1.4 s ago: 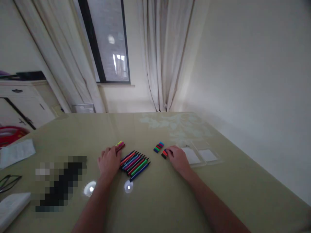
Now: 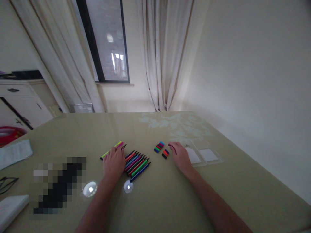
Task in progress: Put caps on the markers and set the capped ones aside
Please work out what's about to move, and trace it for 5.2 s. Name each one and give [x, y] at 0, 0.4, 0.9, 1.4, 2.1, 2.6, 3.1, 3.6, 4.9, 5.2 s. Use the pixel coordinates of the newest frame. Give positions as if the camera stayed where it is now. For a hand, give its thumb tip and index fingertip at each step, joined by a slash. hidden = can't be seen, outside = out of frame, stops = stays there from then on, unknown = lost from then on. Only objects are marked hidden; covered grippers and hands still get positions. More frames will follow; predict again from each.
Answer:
brown marker: [121, 148] [129, 153] [129, 156] stops
brown marker cap: [171, 146] [168, 151] stops
pink marker: [118, 146] [118, 146] [118, 149] [123, 154] [154, 156] [155, 159] [122, 148] [126, 152] [119, 160] [119, 160]
pink marker cap: [121, 144] [121, 144] [123, 145] [127, 150] [158, 156] [157, 159] [172, 147] [169, 149] hidden hidden
yellow marker: [110, 151] [110, 151] [110, 151] [110, 151] [110, 151] [110, 151] [110, 151] [110, 151] [146, 149] [153, 159]
yellow marker cap: [120, 142] [120, 142] [120, 142] [120, 142] [120, 142] [120, 142] [120, 142] [120, 142] [149, 147] [155, 159]
left hand: [122, 149]/[121, 148] [126, 151]/[128, 153] [116, 150]/[115, 150] [120, 150]/[120, 154] [151, 159]/[154, 158] [155, 160]/[149, 164] [120, 152]/[121, 146] [122, 149]/[124, 149] [138, 152]/[143, 148] [155, 160]/[150, 160]
right hand: [171, 146]/[166, 145] [171, 152]/[166, 149] [171, 150]/[165, 148] [164, 151]/[159, 147] [157, 158]/[154, 154] [157, 157]/[156, 159] [172, 146]/[168, 145] [171, 150]/[167, 149] [161, 151]/[160, 145] [156, 156]/[155, 157]

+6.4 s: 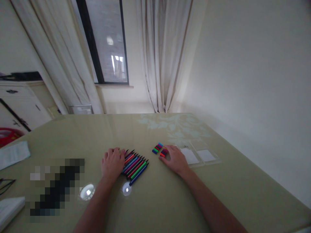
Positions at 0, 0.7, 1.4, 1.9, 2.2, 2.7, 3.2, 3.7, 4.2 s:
dark blue marker: [139, 174] [139, 174] [139, 174] [139, 174] [139, 174] [139, 174] [139, 174] [139, 174] [145, 167]
left hand: [123, 151]/[120, 151] [124, 151]/[120, 151] [124, 151]/[120, 152] [124, 151]/[121, 151] [125, 151]/[122, 153] [121, 150]/[121, 153] [122, 144]/[122, 154] [118, 146]/[121, 150] [141, 162]/[141, 163]
right hand: [160, 157]/[163, 147] [161, 157]/[163, 148] [160, 157]/[163, 148] [160, 157]/[163, 147] [160, 156]/[164, 146] [174, 144]/[170, 144] [174, 142]/[172, 144] [173, 142]/[171, 144] [166, 147]/[164, 146]

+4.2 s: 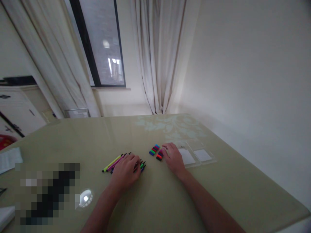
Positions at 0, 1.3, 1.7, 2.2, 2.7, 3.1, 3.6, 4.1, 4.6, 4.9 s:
dark blue marker: [142, 169] [141, 157] [141, 158] [142, 162] [154, 174] [158, 188] [157, 191] stops
dark blue marker cap: [151, 154] [156, 152] [154, 153] [151, 159] [163, 171] [168, 184] stops
bright green marker: [142, 166] [142, 166] [142, 166] hidden hidden hidden [143, 168] [143, 163] [141, 159] [141, 159]
left hand: [137, 164]/[138, 166] [143, 156]/[143, 155] [144, 159]/[144, 157] [149, 163]/[148, 162] [157, 174]/[157, 173] [156, 179]/[154, 175] [141, 169]/[140, 169] [143, 163]/[140, 167] [144, 158]/[144, 156] [145, 159]/[145, 158]
right hand: [162, 148]/[160, 147] [157, 154]/[156, 150] [155, 156]/[154, 151] [154, 160]/[152, 158] [163, 145]/[161, 148] [154, 154]/[152, 150] [153, 155]/[153, 154] [154, 154]/[154, 150] [156, 152]/[154, 150] [155, 154]/[152, 152]

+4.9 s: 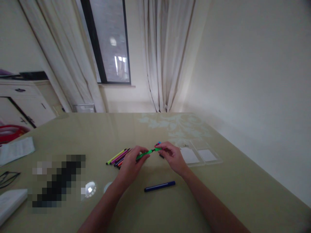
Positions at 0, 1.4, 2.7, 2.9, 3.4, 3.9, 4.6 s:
bright green marker: [145, 154] [156, 182] stops
bright green marker cap: [157, 150] [166, 177] stops
red marker: hidden hidden [142, 149] [144, 151] [147, 154] [149, 160] [154, 174]
red marker cap: hidden hidden [156, 151] [160, 147] [158, 151] [159, 156] [164, 170]
dark green marker: [133, 165] [133, 165] hidden hidden hidden hidden [142, 161]
left hand: [148, 155]/[148, 154] [155, 173]/[154, 173] [144, 150]/[144, 149] [146, 151]/[146, 150] [149, 155]/[149, 153] [144, 150]/[146, 152] [137, 162]/[136, 163]
right hand: [158, 151]/[156, 148] [158, 152]/[155, 147] [157, 152]/[155, 152] [159, 148]/[158, 147] [157, 152]/[155, 151] [157, 156]/[156, 156] [158, 151]/[158, 145]

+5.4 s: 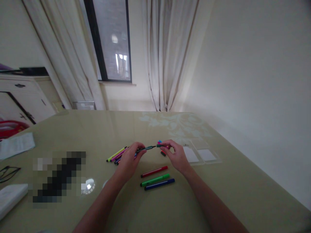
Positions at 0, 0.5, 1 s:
dark green marker: [145, 149] [147, 151] [146, 156]
dark green marker cap: [160, 146] [156, 149] [156, 154]
left hand: [145, 150]/[144, 149] [147, 151]/[146, 152] [139, 145]/[141, 148]
right hand: [161, 147]/[160, 145] [158, 150]/[157, 149] [158, 153]/[158, 153]

